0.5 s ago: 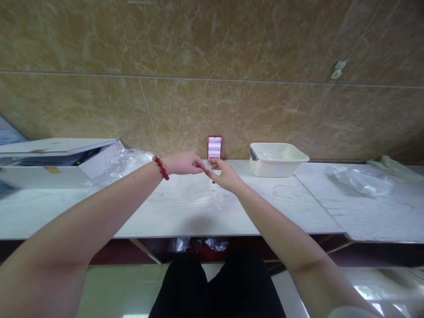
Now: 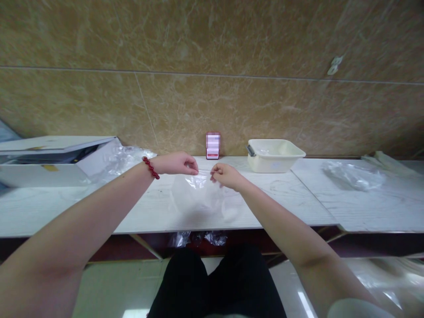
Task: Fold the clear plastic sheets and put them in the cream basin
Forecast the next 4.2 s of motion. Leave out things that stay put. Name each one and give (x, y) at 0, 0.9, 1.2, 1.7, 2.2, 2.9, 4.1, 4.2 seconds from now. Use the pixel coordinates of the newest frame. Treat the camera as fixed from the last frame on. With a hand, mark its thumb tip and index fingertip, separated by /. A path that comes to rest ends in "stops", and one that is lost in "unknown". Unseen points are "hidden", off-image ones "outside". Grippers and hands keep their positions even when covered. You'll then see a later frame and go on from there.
clear plastic sheet: (201, 193) (207, 184) (209, 180) (210, 149) (209, 147) (211, 178) stops
left hand: (198, 174)/(196, 173) (200, 169)/(202, 160) (190, 172)/(190, 171) (194, 146)/(192, 146) (193, 140)/(192, 140) (199, 195)/(203, 194) (206, 182)/(204, 174) (202, 177)/(199, 172)
right hand: (214, 176)/(210, 175) (211, 170)/(210, 168) (221, 168)/(221, 167) (225, 152)/(224, 152) (228, 143)/(225, 141) (226, 192)/(220, 189) (214, 182)/(215, 173) (214, 181)/(215, 172)

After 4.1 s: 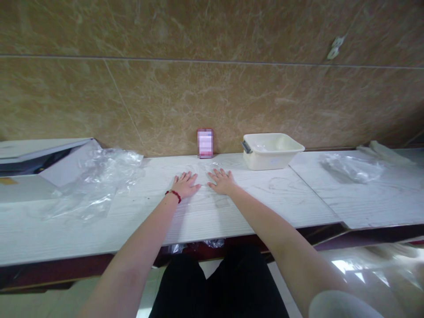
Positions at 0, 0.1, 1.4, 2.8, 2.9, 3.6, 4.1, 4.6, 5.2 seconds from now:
clear plastic sheet: (203, 183) (203, 181) (215, 180) (210, 183) (208, 183) (202, 185) stops
left hand: (199, 184)/(197, 175) (195, 179)/(192, 173) (210, 170)/(212, 170) (196, 177)/(198, 172) (187, 173)/(188, 169) (177, 174)/(173, 172) (179, 173)/(177, 173) (183, 167)/(181, 164) (194, 170)/(192, 167)
right hand: (208, 184)/(209, 173) (208, 183)/(209, 172) (222, 172)/(222, 171) (224, 190)/(218, 181) (224, 191)/(218, 181) (224, 177)/(222, 172) (224, 175)/(221, 170) (217, 175)/(214, 171) (195, 178)/(200, 166)

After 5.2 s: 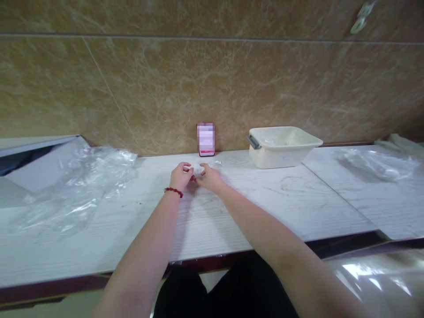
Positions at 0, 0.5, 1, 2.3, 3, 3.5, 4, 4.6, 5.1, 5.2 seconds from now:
left hand: (193, 169)/(191, 167) (186, 167)/(188, 166) (186, 178)/(187, 176) (191, 188)/(190, 178) (191, 194)/(188, 176) (187, 174)/(181, 168) (182, 167)/(179, 167) stops
right hand: (195, 179)/(200, 165) (203, 175)/(201, 166) (205, 176)/(202, 173) (196, 185)/(197, 176) (200, 180)/(203, 172) (206, 174)/(210, 167) (220, 165)/(222, 154) (217, 148)/(211, 134) (220, 147)/(213, 132) (221, 146)/(215, 131)

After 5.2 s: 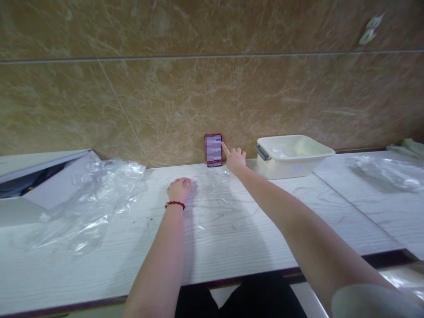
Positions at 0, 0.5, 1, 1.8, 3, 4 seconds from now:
clear plastic sheet: (213, 199) (213, 199) (213, 199) (217, 197) (214, 220) (212, 203)
left hand: (189, 180)/(189, 181) (191, 180)/(188, 178) (201, 194)/(202, 193) (216, 233)/(218, 224) (201, 268)/(215, 258) (203, 207)/(204, 208)
right hand: (230, 157)/(224, 143) (241, 195)/(237, 193) (251, 234)/(246, 225) (248, 224)/(243, 221) (251, 264)/(232, 253) (230, 201)/(231, 200)

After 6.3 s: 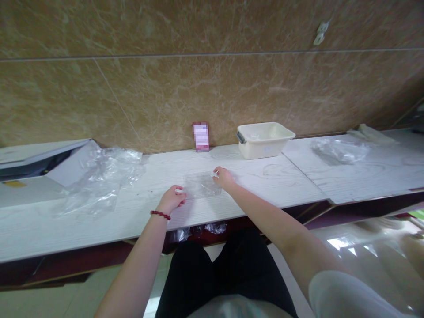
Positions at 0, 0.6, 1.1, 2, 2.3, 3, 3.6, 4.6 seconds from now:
clear plastic sheet: (201, 185) (202, 185) (202, 185) (203, 184) (203, 185) (206, 186) (205, 185) (211, 187)
left hand: (187, 195)/(184, 190) (187, 188)/(184, 184) (191, 192)/(190, 184) (205, 181)/(206, 174) (201, 182)/(201, 175) (194, 186)/(194, 178) (207, 199)/(208, 188) (203, 188)/(207, 184)
right hand: (214, 178)/(214, 172) (220, 180)/(217, 174) (211, 177)/(208, 173) (203, 188)/(203, 176) (204, 183)/(207, 174) (223, 190)/(221, 188) (220, 195)/(220, 197) (220, 177)/(218, 174)

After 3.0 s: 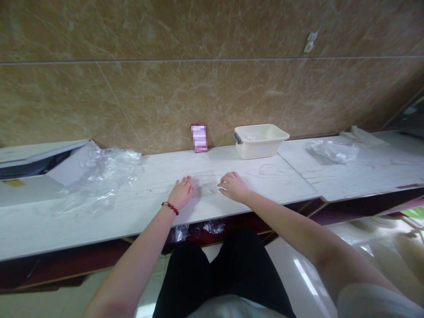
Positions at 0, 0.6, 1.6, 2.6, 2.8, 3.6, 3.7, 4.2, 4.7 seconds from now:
clear plastic sheet: (204, 185) (203, 184) (209, 185) (201, 183) (196, 182) (195, 184) (193, 184) (198, 183) (196, 184)
left hand: (192, 185)/(192, 178) (205, 197)/(205, 187) (201, 186)/(205, 183) (195, 178)/(199, 177) (195, 177)/(197, 176) stops
right hand: (220, 189)/(219, 186) (217, 193)/(218, 195) (217, 176)/(215, 172) (219, 164)/(211, 173) (208, 165)/(211, 164) (201, 175)/(204, 170) (195, 179)/(200, 173) (210, 173)/(212, 173) (200, 204)/(201, 195)

